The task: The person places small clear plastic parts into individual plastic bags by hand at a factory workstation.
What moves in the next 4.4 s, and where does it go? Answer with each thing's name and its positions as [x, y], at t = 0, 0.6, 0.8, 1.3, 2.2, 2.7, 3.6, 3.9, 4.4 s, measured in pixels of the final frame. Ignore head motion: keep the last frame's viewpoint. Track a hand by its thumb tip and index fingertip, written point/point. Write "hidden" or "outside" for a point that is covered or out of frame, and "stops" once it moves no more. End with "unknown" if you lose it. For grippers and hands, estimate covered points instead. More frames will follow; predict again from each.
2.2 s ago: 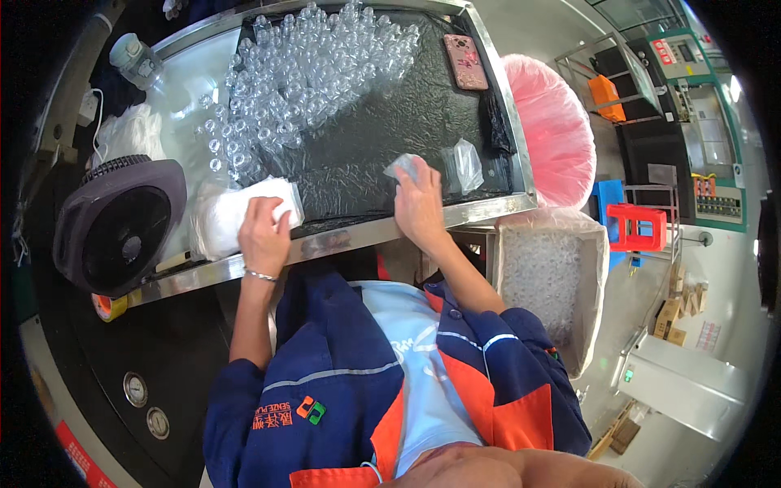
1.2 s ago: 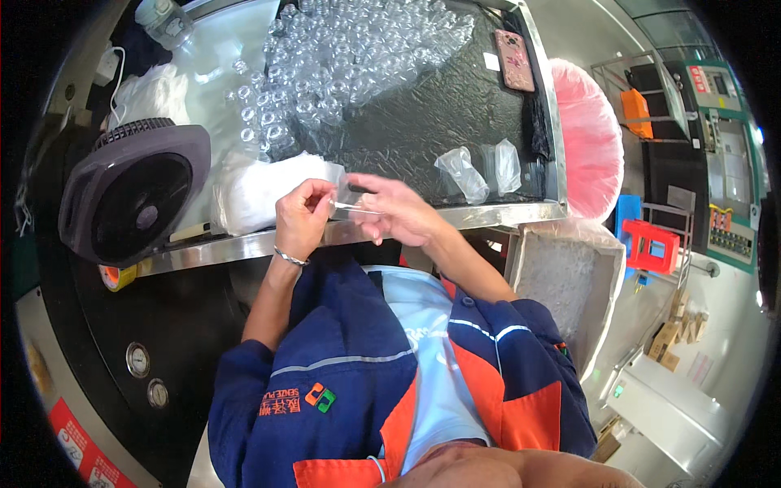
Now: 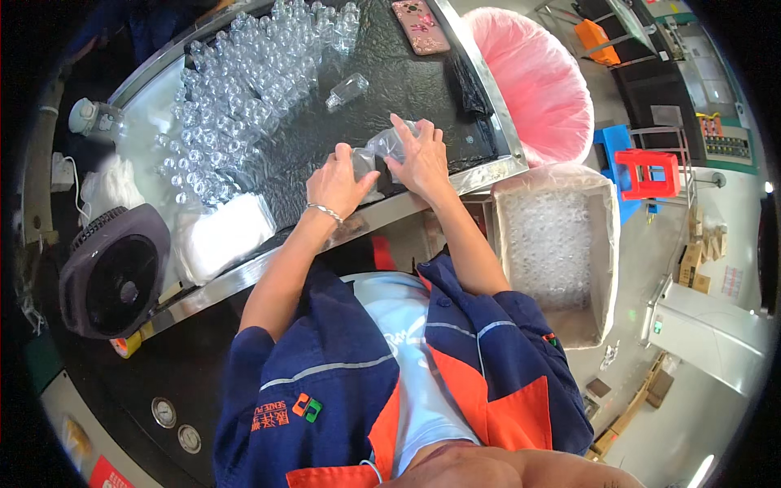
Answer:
clear bottle in plastic bag: [412, 129] [457, 120] [471, 118] [471, 118] [489, 134] stops
clear bottle in plastic bag: [390, 145] [428, 128] [454, 128] [458, 130] [476, 138] stops
small clear plastic bottle: [364, 168] [418, 134] [445, 132] [453, 132] [463, 141] stops
small clear plastic bag: [364, 166] [417, 133] [445, 131] [453, 131] [463, 141] stops
small clear plastic bottle: hidden hidden hidden hidden hidden [185, 78] [155, 62] hidden hidden
left hand: [370, 175]/[347, 153] [418, 144]/[404, 121] [444, 139]/[431, 115] [447, 136]/[437, 121] [403, 105]/[398, 92] [186, 90]/[183, 84] [155, 59]/[144, 62] unknown
right hand: [390, 161]/[395, 117] [427, 148]/[449, 117] [461, 131]/[475, 123] [472, 134]/[484, 112] [484, 135]/[490, 119] [445, 156]/[441, 147] [441, 157]/[438, 149] [379, 133]/[374, 121] [349, 105]/[339, 87]

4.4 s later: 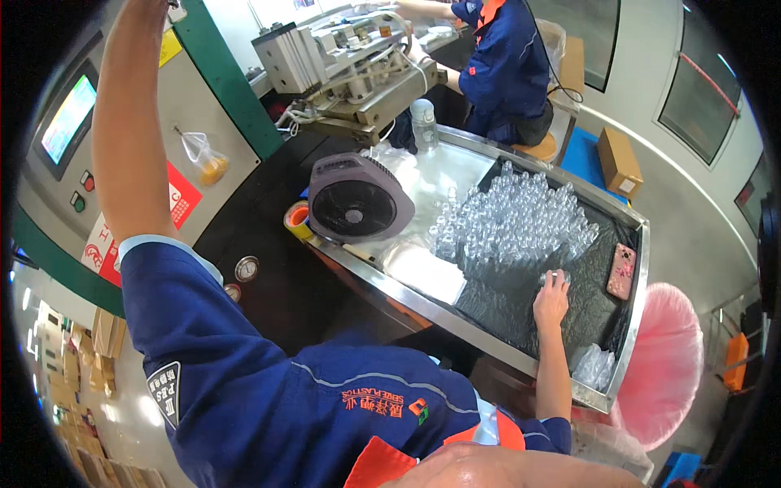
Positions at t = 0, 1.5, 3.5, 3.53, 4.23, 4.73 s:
small clear plastic bottle: hidden hidden [504, 170] [506, 172] [490, 179] [488, 181]
right hand: [548, 288]/[553, 272] [551, 293]/[555, 278] [565, 279]/[581, 265] [568, 276]/[582, 262] [511, 181]/[516, 177] [508, 183]/[513, 179]

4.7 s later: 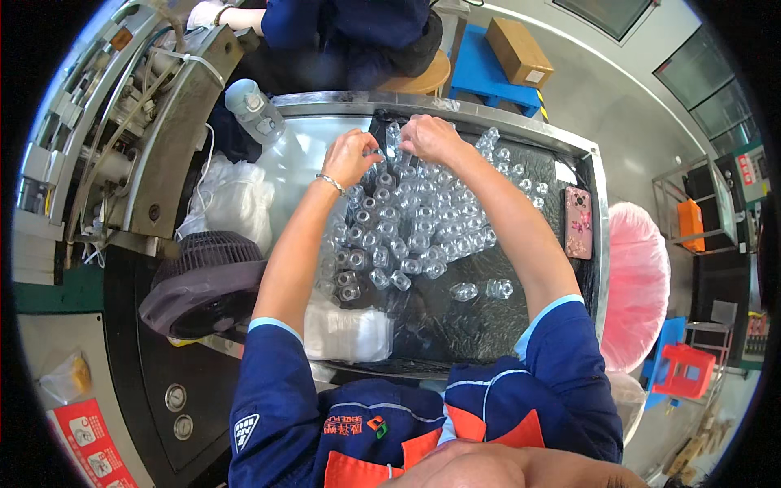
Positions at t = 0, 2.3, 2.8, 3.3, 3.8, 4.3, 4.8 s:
small clear plastic bottle: hidden hidden hidden hidden [497, 343] [393, 391] [422, 375]
small clear plastic bag: hidden hidden hidden hidden [358, 335] [375, 361] [419, 374]

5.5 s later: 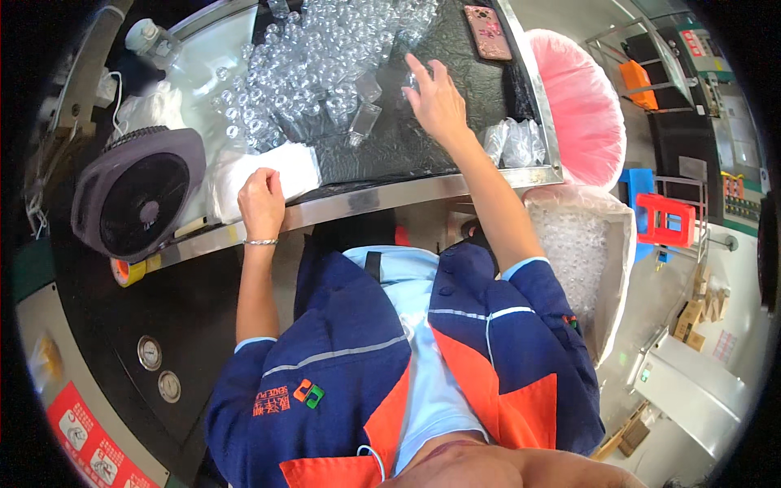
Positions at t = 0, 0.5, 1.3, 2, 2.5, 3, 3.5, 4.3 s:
small clear plastic bottle: [412, 83] [330, 184] [406, 137] [470, 145] stops
small clear plastic bag: [287, 170] [299, 175] [405, 135] [470, 144] stops
small clear plastic bottle: [364, 123] [364, 123] [364, 123] [379, 125] [356, 159] [337, 168] [439, 138] hidden
small clear plastic bag: hidden hidden hidden [286, 171] [294, 168] [329, 166] [437, 137] hidden
small clear plastic bottle: hidden hidden hidden hidden [370, 90] [370, 90] [370, 90] [415, 118]
left hand: [277, 174]/[272, 176] [304, 177]/[307, 175] [346, 189]/[342, 181] [278, 178]/[275, 179] [307, 177]/[306, 176] [343, 190]/[342, 190] [289, 177]/[280, 166] [277, 178]/[276, 180]
right hand: [412, 93]/[421, 67] [346, 162]/[333, 167] [413, 162]/[404, 148] [372, 145]/[381, 130] [362, 165]/[355, 152] [348, 172]/[338, 161] [427, 146]/[423, 131] [414, 136]/[425, 110]

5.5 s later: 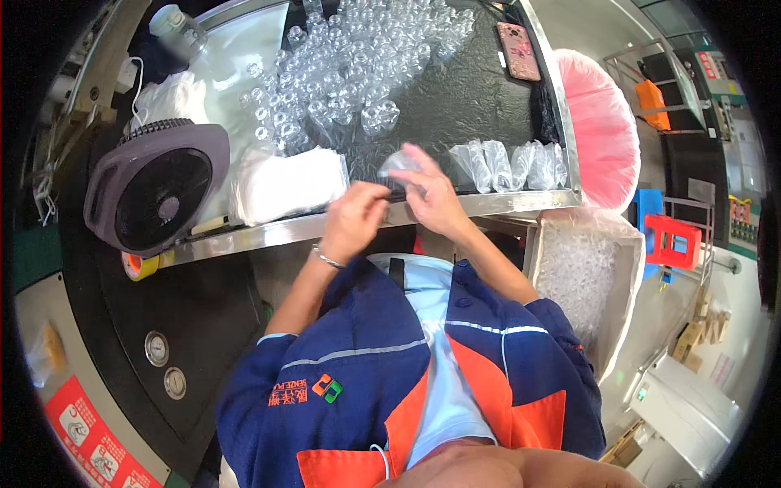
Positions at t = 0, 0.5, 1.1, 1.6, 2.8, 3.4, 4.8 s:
small clear plastic bottle: [400, 168] [463, 167] stops
small clear plastic bag: [398, 167] [463, 165] stops
small clear plastic bottle: [386, 116] [396, 112] [434, 148] [364, 202] [446, 166] stops
small clear plastic bag: hidden [315, 177] [318, 176] [346, 182] [445, 163] stops
small clear plastic bottle: hidden hidden hidden [370, 123] [374, 120] [412, 149] hidden
left hand: [379, 204]/[379, 194] [309, 186]/[299, 181] [324, 187]/[320, 189] [357, 190]/[358, 185] [306, 184]/[297, 181] [307, 180]/[306, 182] [307, 184]/[297, 180]
right hand: [407, 189]/[395, 182] [393, 132]/[391, 107] [434, 164]/[452, 131] [385, 196]/[369, 175] [374, 145]/[366, 114] [413, 162]/[431, 142] [375, 127]/[378, 93]

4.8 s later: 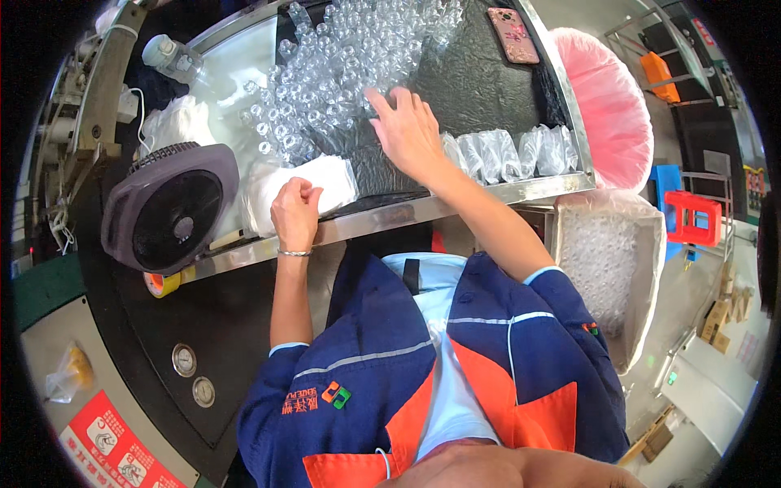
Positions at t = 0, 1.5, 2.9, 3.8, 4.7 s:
small clear plastic bottle: [381, 99] [377, 185] [413, 171] [413, 171] [418, 162]
small clear plastic bag: [326, 182] [367, 181] [410, 167] [410, 167] [418, 158]
small clear plastic bottle: hidden hidden [399, 140] [365, 184] [382, 152]
small clear plastic bag: hidden hidden [326, 181] [358, 181] [381, 149]
left hand: [318, 191]/[307, 188] [386, 206]/[385, 205] [313, 187]/[312, 188] [394, 219]/[395, 221] [394, 153]/[375, 158]
right hand: [378, 128]/[376, 95] [383, 183]/[366, 173] [404, 150]/[420, 138] [374, 177]/[361, 177] [462, 159]/[465, 156]

